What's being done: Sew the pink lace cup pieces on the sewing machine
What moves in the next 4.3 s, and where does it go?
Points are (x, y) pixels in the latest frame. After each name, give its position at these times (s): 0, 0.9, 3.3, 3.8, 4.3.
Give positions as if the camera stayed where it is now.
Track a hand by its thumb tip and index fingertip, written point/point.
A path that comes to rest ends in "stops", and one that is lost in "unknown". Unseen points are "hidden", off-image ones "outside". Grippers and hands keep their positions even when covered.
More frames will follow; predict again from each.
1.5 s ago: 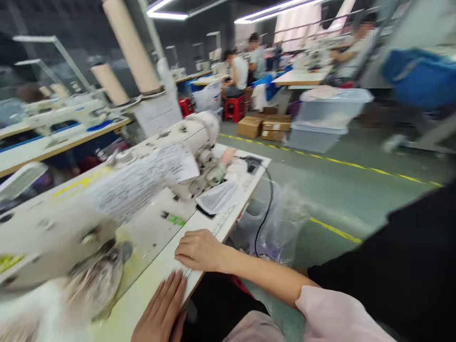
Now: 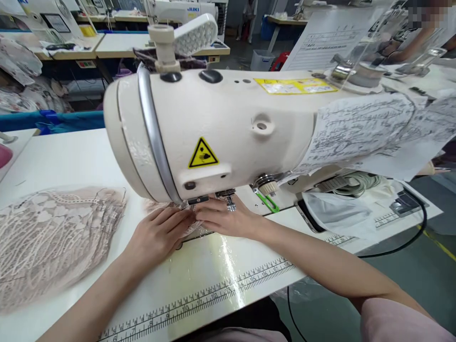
left hand: (185, 226)/(196, 217) (185, 229)/(196, 211) (187, 226)/(194, 207) (186, 222)/(194, 204) (185, 225)/(199, 212)
right hand: (202, 216)/(197, 213) (202, 216)/(198, 222) (203, 209)/(201, 211) unknown

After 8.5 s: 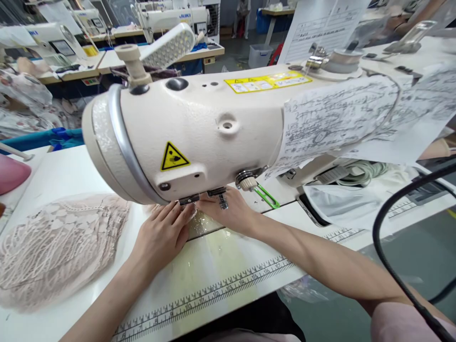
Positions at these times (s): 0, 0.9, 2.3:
right hand: (201, 201)/(207, 209) (195, 217)/(192, 212) (192, 219)/(190, 205)

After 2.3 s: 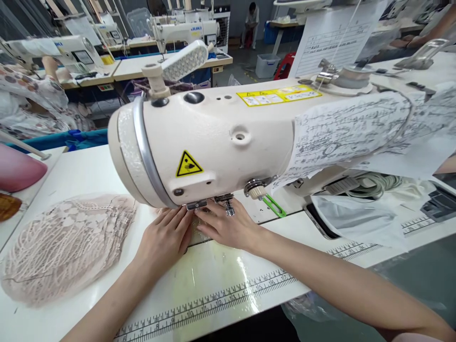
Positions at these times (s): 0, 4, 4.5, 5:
pink lace cup piece: (178, 212) (180, 192) stops

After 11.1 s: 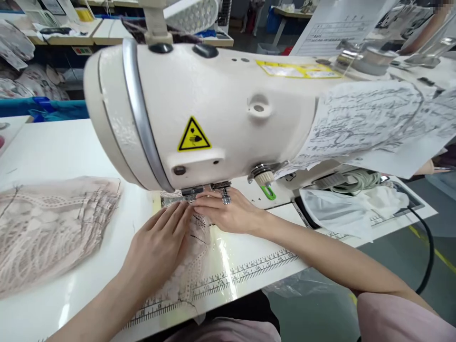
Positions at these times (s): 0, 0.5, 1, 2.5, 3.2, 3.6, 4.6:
pink lace cup piece: (188, 258) (180, 250) (179, 248) (164, 226) (182, 216) (188, 221) (183, 219)
left hand: (188, 230)/(194, 206) (181, 216)/(189, 198) (179, 213)/(182, 202) (139, 284)/(162, 273) (170, 217)/(179, 223) (180, 220)/(190, 209) (184, 224)/(191, 201)
right hand: (205, 206)/(195, 210) (214, 203)/(195, 200) (214, 201)/(191, 199) (213, 210)/(194, 217) (198, 219)/(189, 208) (201, 209)/(196, 217) (202, 206)/(195, 214)

